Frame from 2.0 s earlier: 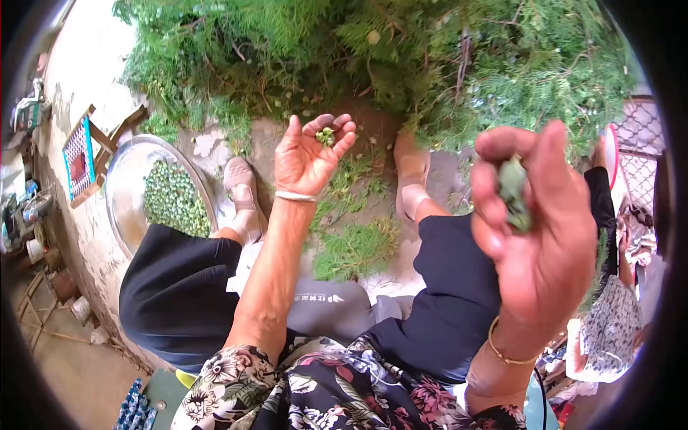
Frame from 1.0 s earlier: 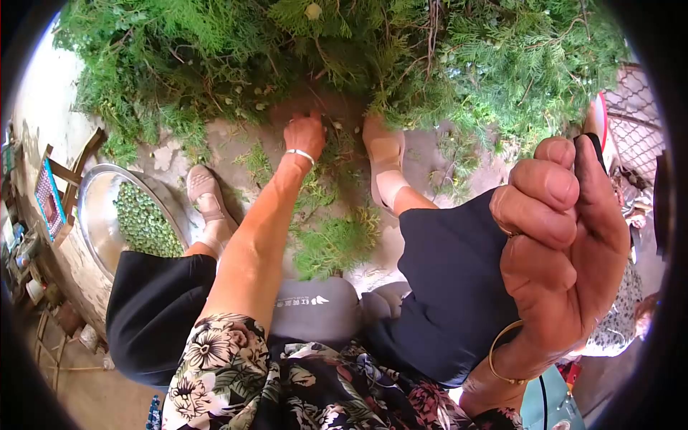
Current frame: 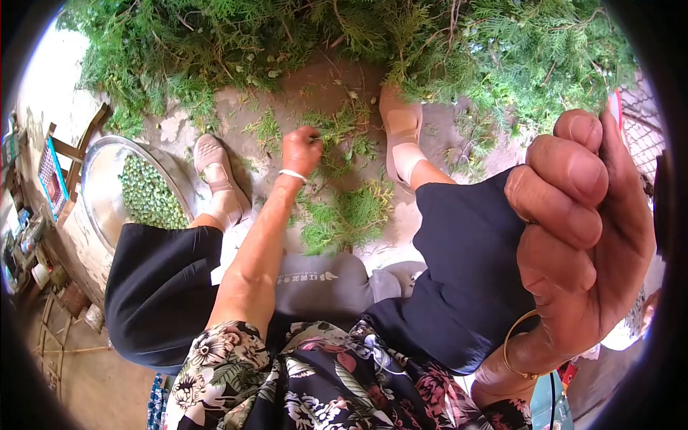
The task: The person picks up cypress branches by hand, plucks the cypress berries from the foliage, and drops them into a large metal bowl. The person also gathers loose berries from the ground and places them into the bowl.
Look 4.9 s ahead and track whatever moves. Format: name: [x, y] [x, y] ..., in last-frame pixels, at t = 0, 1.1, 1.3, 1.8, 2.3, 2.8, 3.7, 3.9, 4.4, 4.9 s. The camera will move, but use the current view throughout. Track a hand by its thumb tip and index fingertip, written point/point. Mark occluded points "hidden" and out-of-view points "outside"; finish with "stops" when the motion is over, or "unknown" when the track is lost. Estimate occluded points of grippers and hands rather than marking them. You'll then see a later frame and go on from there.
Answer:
handful of small green cypress berries: [313, 139] hidden hidden hidden hidden hidden hidden hidden [310, 155] hidden
left hand: [317, 141]/[316, 137] [312, 114]/[304, 111] [358, 100]/[353, 90] [356, 111]/[354, 106] [361, 112]/[364, 112] [339, 85]/[332, 81] [360, 194]/[361, 188] [358, 193]/[356, 189] [314, 143]/[324, 137] [339, 115]/[333, 110]
right hand: [609, 131]/[588, 127] [603, 134]/[582, 137] [608, 130]/[590, 135] [614, 144]/[602, 157] [615, 144]/[606, 162] [591, 133]/[600, 166] [565, 152]/[580, 191] [569, 152]/[582, 193] [579, 135]/[591, 179] [586, 136]/[591, 174]

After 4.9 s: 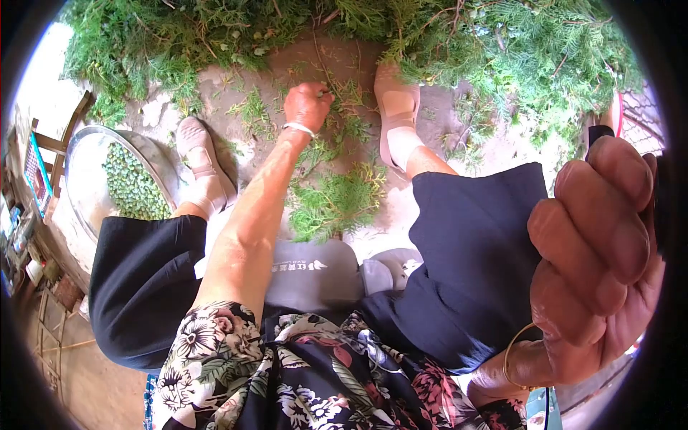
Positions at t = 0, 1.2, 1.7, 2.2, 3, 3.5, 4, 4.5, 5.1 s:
handful of small green cypress berries: hidden [301, 107] [301, 100] [302, 85] [113, 424] hidden [55, 367] hidden [106, 357]
left hand: [330, 95]/[323, 89] [307, 93]/[310, 98] [330, 95]/[327, 90] [313, 68]/[314, 62] unknown
right hand: [622, 154]/[631, 206] [632, 172]/[641, 221] [627, 157]/[638, 208] unknown

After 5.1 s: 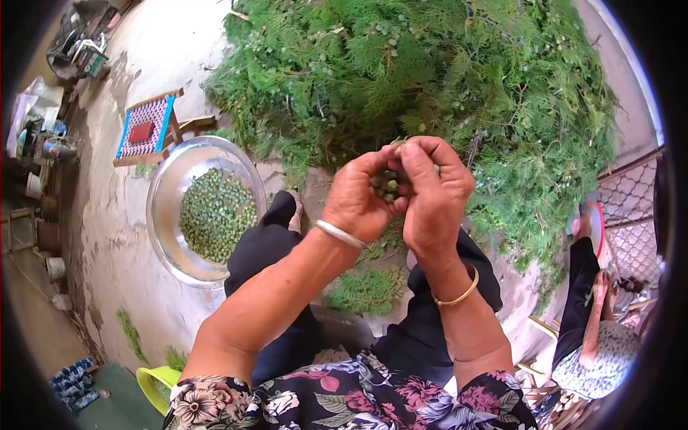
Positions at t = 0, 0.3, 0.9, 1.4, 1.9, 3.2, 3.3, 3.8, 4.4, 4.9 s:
handful of small green cypress berries: [386, 186] [350, 175] [266, 152] hidden hidden hidden hidden hidden hidden hidden
leafy cypress branch with berries: hidden hidden hidden hidden hidden [353, 145] [352, 135] [454, 98] [441, 98] [437, 100]
left hand: [383, 149]/[395, 148] [382, 158]/[380, 160] [255, 119]/[263, 125] [177, 216]/[178, 221] [305, 168]/[298, 161] [339, 153]/[333, 150] [339, 135]/[336, 123] [402, 182]/[414, 153] [364, 111]/[363, 80] [388, 128]/[370, 119]
right hand: [410, 148]/[401, 151] [360, 182]/[359, 171] [421, 128]/[411, 129] [390, 246]/[378, 226] [392, 261]/[394, 246] [411, 195]/[419, 192] [399, 177]/[412, 176] [412, 110]/[390, 124] [408, 136]/[404, 121] [393, 150]/[391, 127]

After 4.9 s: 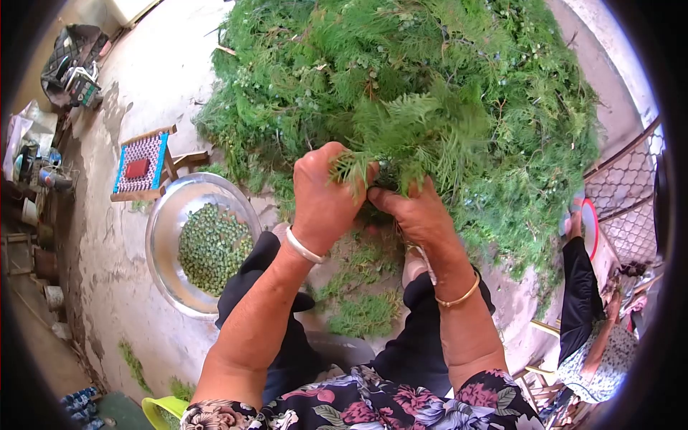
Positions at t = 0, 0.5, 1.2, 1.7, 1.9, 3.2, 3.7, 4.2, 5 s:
leafy cypress branch with berries: [414, 138] [405, 148] [427, 162] [421, 151] [424, 152] [419, 153] [409, 153] [405, 154] [422, 165]
handful of plump blue-green cypress berries: hidden hidden [339, 167] [360, 181] hidden hidden hidden hidden [344, 185]
left hand: [371, 169]/[354, 162] [379, 180]/[374, 166] [331, 137]/[342, 140] [357, 149]/[367, 163] [385, 169]/[381, 166] [347, 144]/[354, 149] [372, 178]/[372, 165] [363, 183]/[356, 171] [350, 161]/[350, 173]
right hand: [377, 188]/[374, 166] [384, 193]/[378, 178] [417, 165]/[404, 161] [410, 157]/[396, 164] [415, 154]/[403, 169] [395, 173]/[386, 176] [395, 162]/[381, 162] [383, 176]/[379, 170] [385, 198]/[381, 176]

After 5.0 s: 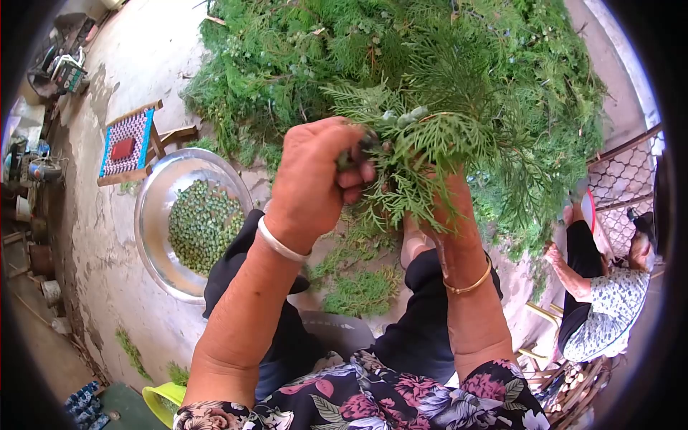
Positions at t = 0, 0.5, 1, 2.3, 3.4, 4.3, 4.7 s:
leafy cypress branch with berries: [435, 138] [433, 133] [434, 126] [430, 142] [419, 132] [427, 148] [417, 147]
handful of plump blue-green cypress berries: [350, 157] hidden hidden [318, 136] hidden [341, 146] [329, 140]
left hand: [358, 129]/[357, 142] [379, 135]/[369, 136] [399, 198]/[402, 182] [318, 96]/[339, 99] [386, 164]/[386, 151] [343, 107]/[362, 120] [340, 105]/[342, 106]
right hand: [394, 173]/[389, 148] [395, 178]/[394, 131] [400, 168]/[393, 147] [424, 152]/[405, 151] [419, 131]/[385, 134] [413, 137]/[396, 149] [395, 146]/[382, 150]

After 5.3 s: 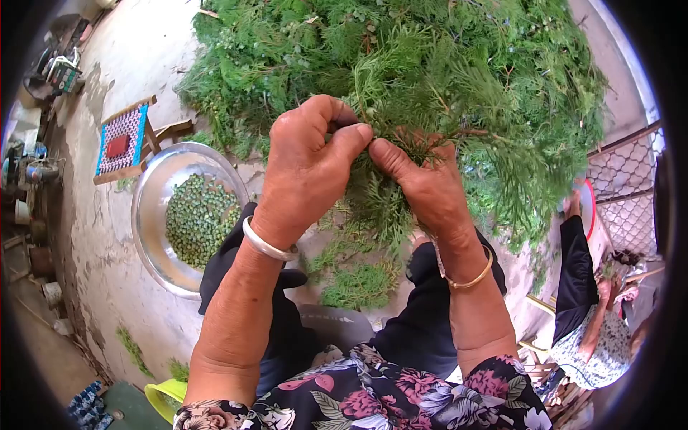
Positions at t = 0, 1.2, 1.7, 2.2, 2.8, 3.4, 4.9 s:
leafy cypress branch with berries: [419, 131] [428, 128] [422, 131] [422, 132] [425, 138] [426, 136] [424, 154]
handful of plump blue-green cypress berries: hidden [325, 150] [339, 139] [350, 143] hidden hidden [342, 152]
left hand: [362, 129]/[356, 128] [337, 102]/[349, 113] [367, 149]/[365, 141] [368, 150]/[361, 136] [298, 88]/[311, 79] [374, 153]/[371, 137] [349, 108]/[354, 113]
right hand: [372, 146]/[368, 134] [409, 127]/[401, 130] [396, 129]/[392, 128] [399, 133]/[396, 121] [411, 143]/[399, 138] [394, 162]/[387, 144] [404, 168]/[390, 160]

